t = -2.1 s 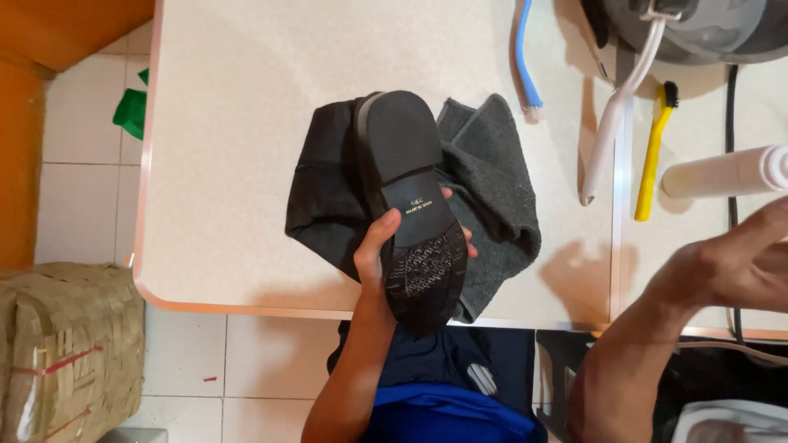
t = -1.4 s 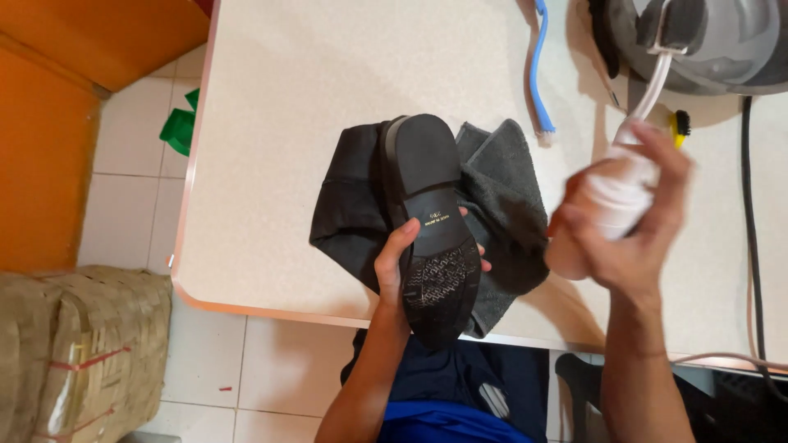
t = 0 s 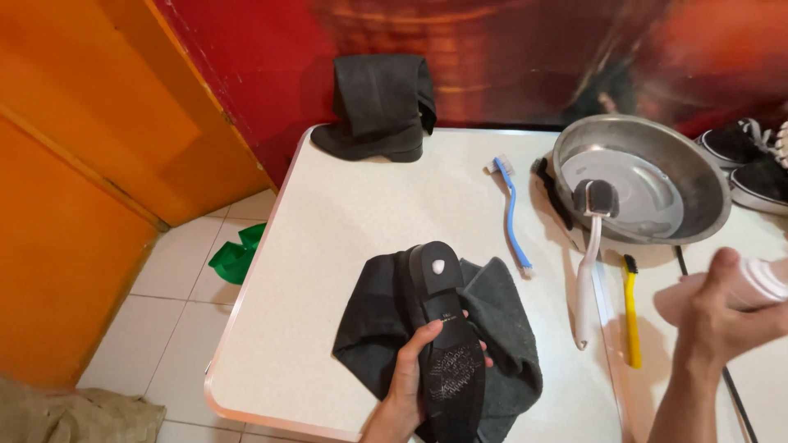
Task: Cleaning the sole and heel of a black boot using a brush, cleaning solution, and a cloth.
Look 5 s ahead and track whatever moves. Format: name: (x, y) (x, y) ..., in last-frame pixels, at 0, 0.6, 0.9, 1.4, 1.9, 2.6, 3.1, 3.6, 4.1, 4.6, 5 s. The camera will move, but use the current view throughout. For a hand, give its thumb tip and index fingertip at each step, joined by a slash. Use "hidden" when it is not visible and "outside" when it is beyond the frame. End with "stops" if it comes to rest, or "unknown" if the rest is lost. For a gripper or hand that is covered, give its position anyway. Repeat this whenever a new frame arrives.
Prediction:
black boot: (431, 330) (448, 291) stops
white pump bottle: (729, 289) (702, 273) (637, 273) stops
yellow brush with black bristles: (632, 310) (632, 310) (632, 310) (632, 310) (617, 299) (538, 259) (510, 185) (520, 209) (504, 213) (499, 207) (495, 201)
left hand: (439, 322)/(469, 317) (456, 285)/(491, 284) (454, 284)/(487, 282) (455, 285)/(487, 277) (449, 277)/(485, 281) (443, 272)/(482, 281) (450, 277)/(488, 283) (446, 278)/(483, 281) (452, 287)/(487, 285) stops
right hand: (718, 246)/(756, 259) (703, 253)/(754, 260) (741, 261)/outside (617, 326)/(622, 315) (623, 318)/(627, 307) (604, 288)/(598, 271) (534, 193)/(530, 192) (484, 236)/(492, 236) (482, 249)/(488, 237) (481, 240)/(486, 228) (479, 234)/(487, 219)

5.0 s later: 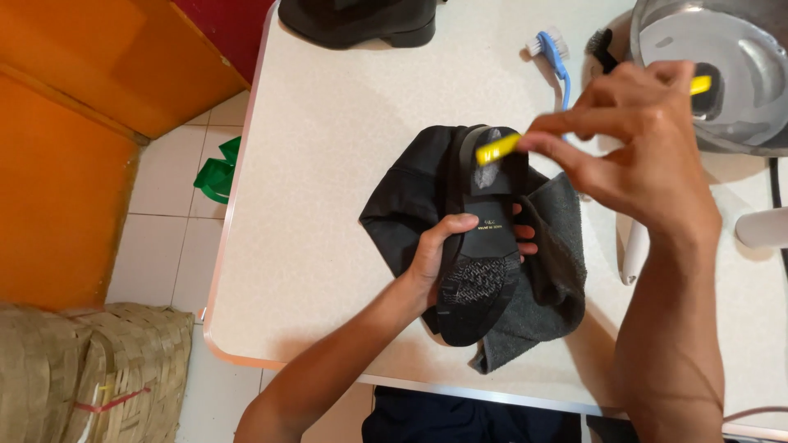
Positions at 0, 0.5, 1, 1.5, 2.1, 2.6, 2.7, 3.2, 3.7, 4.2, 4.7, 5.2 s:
yellow brush with black bristles: (593, 121) (589, 106) (618, 100) (611, 102) (597, 137) (602, 121) (595, 121) (581, 127) (572, 127) (578, 120) (587, 114) (604, 105)
right hand: (518, 151)/(531, 128) (507, 122)/(527, 112) (533, 127)/(553, 109) (530, 119)/(547, 117) (540, 179)/(540, 163) (533, 163)/(542, 145) (522, 160)/(536, 142) (511, 162)/(519, 158) (485, 157)/(507, 154) (494, 153)/(518, 144) (499, 147)/(526, 142) (514, 132)/(550, 125)

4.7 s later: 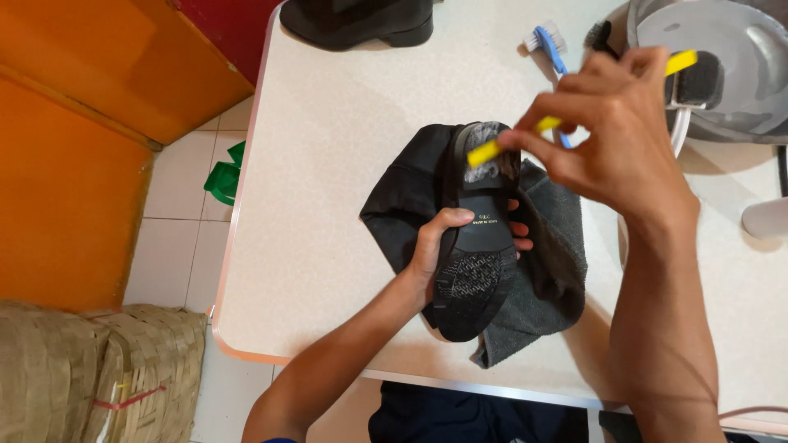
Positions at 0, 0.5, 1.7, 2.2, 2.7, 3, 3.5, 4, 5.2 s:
yellow brush with black bristles: (582, 108) (600, 98) (592, 120) (562, 118) (561, 135) (599, 109) (600, 117) (595, 129) (577, 110)
right hand: (494, 143)/(522, 138) (510, 128)/(546, 120) (520, 158)/(538, 143) (478, 153)/(510, 145) (489, 178)/(515, 165) (515, 144)/(548, 127) (522, 154)/(546, 138) (532, 169)/(545, 159) (484, 134)/(528, 132)

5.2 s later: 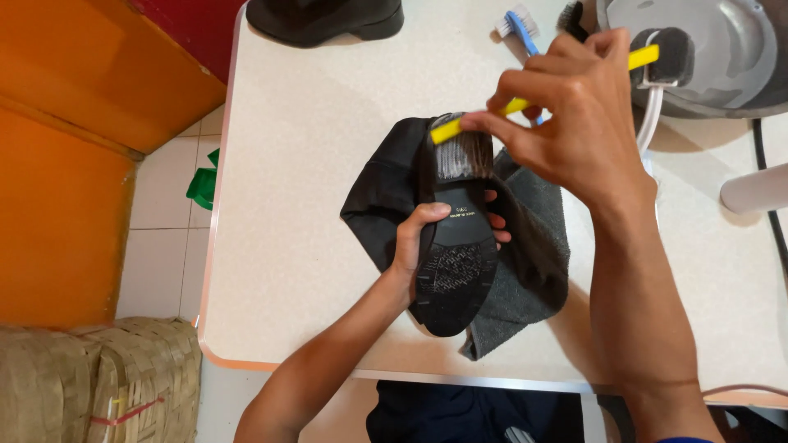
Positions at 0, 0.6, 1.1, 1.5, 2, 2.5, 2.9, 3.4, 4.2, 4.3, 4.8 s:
yellow brush with black bristles: (545, 95) (552, 119) (539, 107) (532, 122) (570, 116) (566, 124) (582, 84) (544, 91) (568, 90) (557, 125) (534, 121)
right hand: (455, 124)/(499, 120) (477, 164)/(513, 159) (458, 152)/(489, 136) (461, 177)/(490, 160) (504, 166)/(530, 150) (509, 169)/(532, 156) (505, 122)/(539, 105) (456, 119)/(501, 120) (485, 126)/(522, 116) (490, 168)/(531, 163) (462, 158)/(493, 153)

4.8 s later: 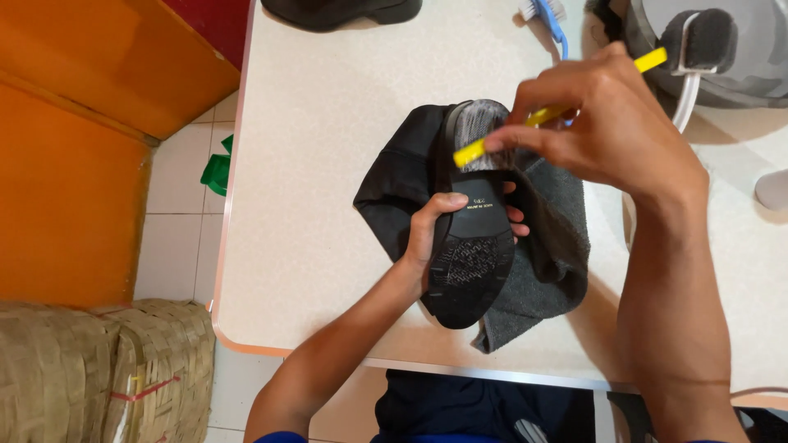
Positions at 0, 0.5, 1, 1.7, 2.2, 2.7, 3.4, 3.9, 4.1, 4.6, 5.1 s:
yellow brush with black bristles: (560, 107) (589, 104) (597, 100) (575, 112) (570, 123) (559, 127) (574, 111) (582, 104) (575, 136) (592, 97) (583, 133)
right hand: (481, 145)/(514, 141) (514, 143)/(550, 138) (528, 124)/(565, 126) (493, 128)/(484, 107) (506, 148)/(485, 135) (493, 156)/(471, 145) (496, 134)/(485, 109) (505, 121)/(494, 102) (514, 180)/(492, 163) (516, 110)/(509, 96) (520, 173)/(499, 160)

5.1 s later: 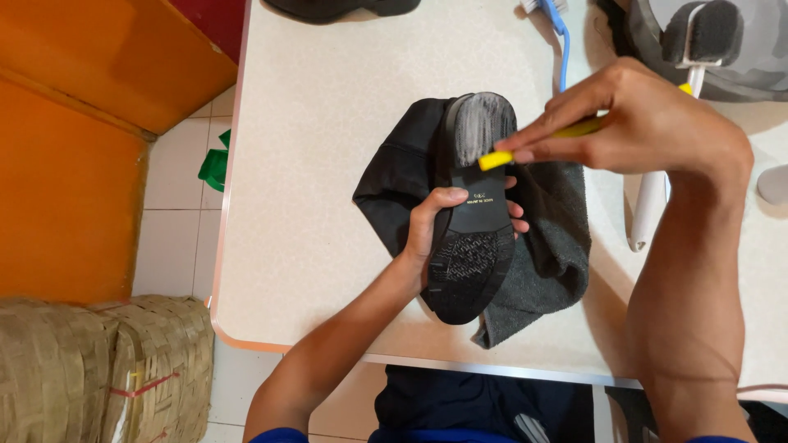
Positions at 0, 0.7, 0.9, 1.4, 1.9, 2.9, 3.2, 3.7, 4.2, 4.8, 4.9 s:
yellow brush with black bristles: (585, 126) (589, 89) (575, 130) (569, 113) (571, 90) (586, 105) (589, 104) (580, 120) (594, 119) (584, 117) (593, 86)
right hand: (520, 166)/(499, 153) (517, 97)/(506, 83) (508, 168)/(488, 155) (499, 145)/(482, 126) (497, 101)/(483, 82) (515, 133)/(501, 110) (519, 137)/(504, 112) (521, 164)/(499, 144) (537, 166)/(513, 148) (526, 165)/(504, 145) (521, 101)/(511, 85)

